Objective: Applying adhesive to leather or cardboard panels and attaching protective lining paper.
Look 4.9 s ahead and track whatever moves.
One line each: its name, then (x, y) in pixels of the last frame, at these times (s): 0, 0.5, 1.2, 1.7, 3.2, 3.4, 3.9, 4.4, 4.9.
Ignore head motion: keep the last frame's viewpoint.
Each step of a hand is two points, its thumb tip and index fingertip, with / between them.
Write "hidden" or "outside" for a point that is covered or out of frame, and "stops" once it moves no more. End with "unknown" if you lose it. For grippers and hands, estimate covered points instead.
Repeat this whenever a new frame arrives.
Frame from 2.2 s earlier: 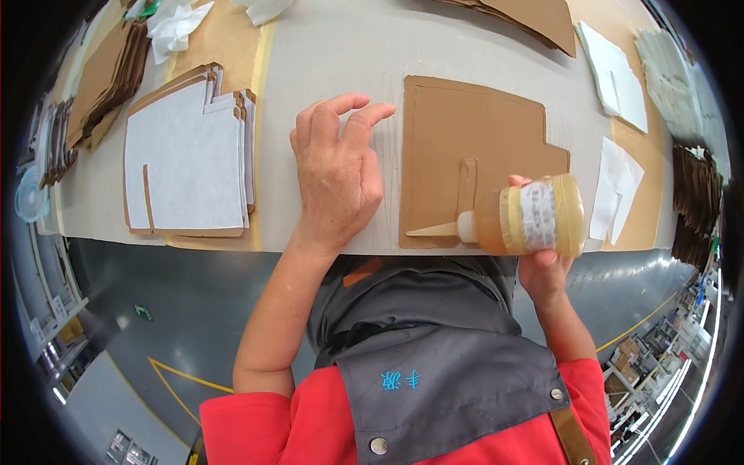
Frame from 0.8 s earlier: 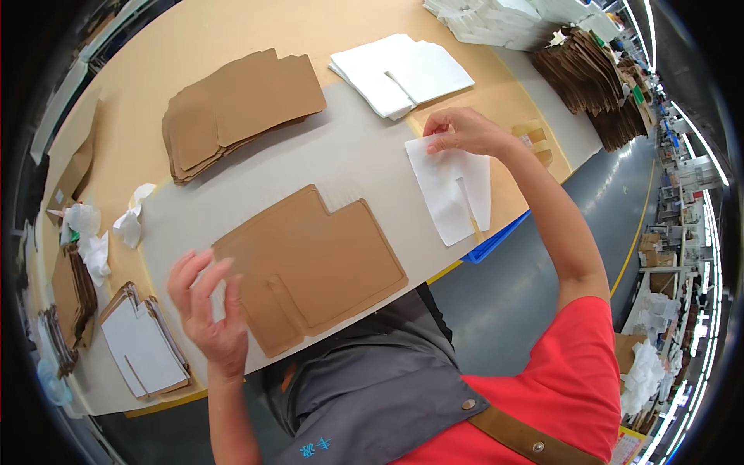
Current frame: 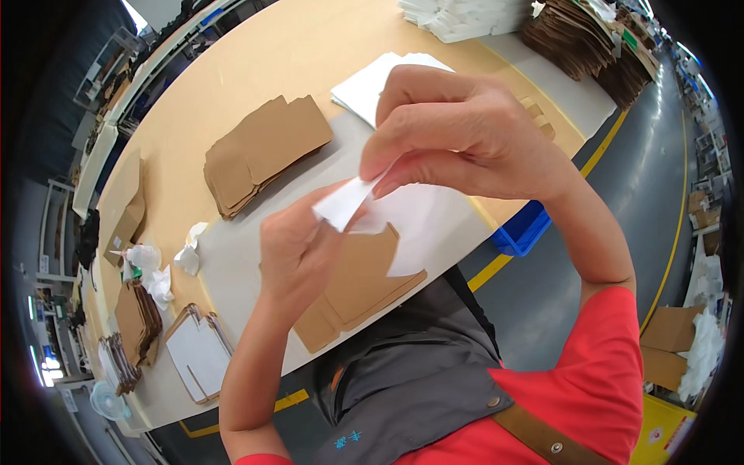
white lining sheet: (401, 215) (272, 249) (320, 297) (309, 314) (324, 268) stops
left hand: (367, 218)/(356, 179) (173, 308)/(168, 262) (272, 334)/(283, 320) (256, 337)/(261, 327) (283, 287)/(296, 284) (284, 285)/(296, 282) (288, 287)/(299, 281) (300, 290)/(283, 272) (307, 294)/(292, 278)
right hand: (388, 180)/(373, 164) (418, 240)/(401, 162) (392, 303)/(391, 301) (381, 264)/(384, 261) (390, 242)/(389, 241) (391, 240)/(390, 241) (391, 243)/(391, 243) (391, 243)/(389, 239) (394, 240)/(394, 235)

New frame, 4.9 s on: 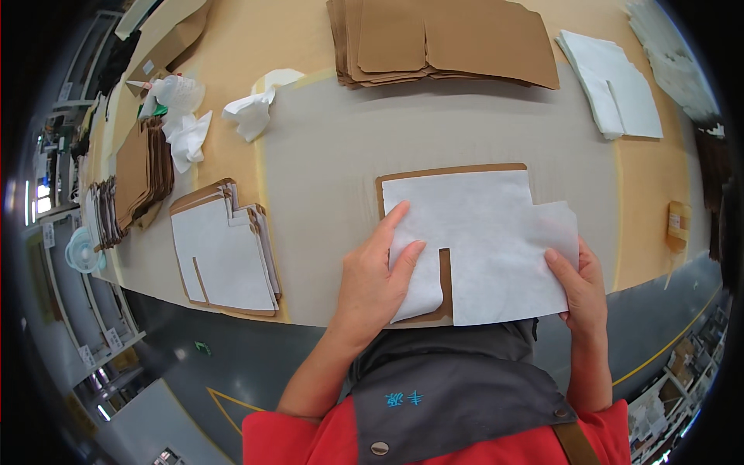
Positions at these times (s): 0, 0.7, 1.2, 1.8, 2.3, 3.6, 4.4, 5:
left hand: (418, 245)/(401, 209) (417, 260)/(397, 212) (415, 299)/(409, 254) (420, 307)/(416, 283) (419, 310)/(410, 287) (498, 262)/(530, 236) (507, 302)/(539, 291) (489, 307)/(517, 296)
right hand: (551, 248)/(542, 232) (547, 250)/(540, 230) (548, 250)/(541, 230) (541, 257)/(544, 230) (540, 259)/(544, 230) (543, 282)/(563, 242) (579, 304)/(595, 265) (570, 312)/(564, 293)

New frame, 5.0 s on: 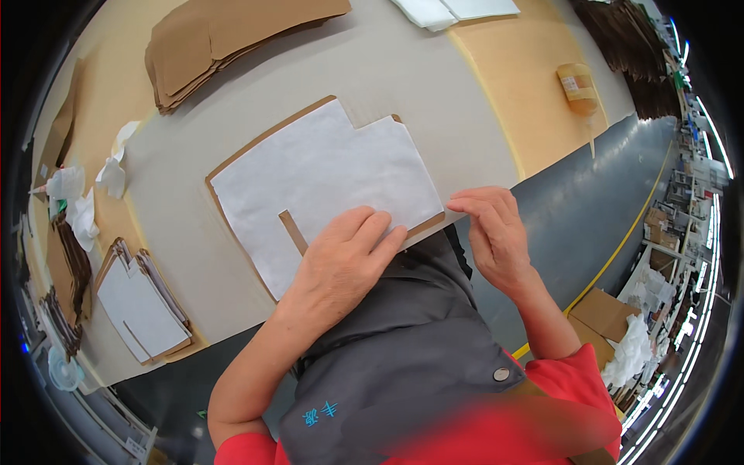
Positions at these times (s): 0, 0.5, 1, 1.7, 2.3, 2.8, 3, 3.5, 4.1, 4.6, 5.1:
brown notched panel: (273, 129) (273, 129) (273, 129) (273, 129) (273, 129) (273, 129) (273, 129) (273, 129) (273, 129) (298, 206) (298, 213)
left hand: (374, 254)/(400, 230) (337, 248)/(367, 220) (329, 269)/(354, 251) (265, 310)/(273, 285) (284, 312)/(291, 289) (288, 271)/(294, 239) (290, 200)/(267, 159) (297, 236)/(243, 192) (404, 214)/(384, 144) (392, 279)/(374, 201) (331, 296)/(288, 234)
right hand: (479, 223)/(455, 205) (470, 229)/(447, 211) (439, 236)/(408, 226) (361, 274)/(345, 273) (358, 261)/(338, 261) (357, 236)/(323, 210) (304, 218)/(284, 156) (331, 238)/(310, 152) (361, 102)/(357, 62) (328, 129)/(318, 97) (327, 119)/(338, 95)

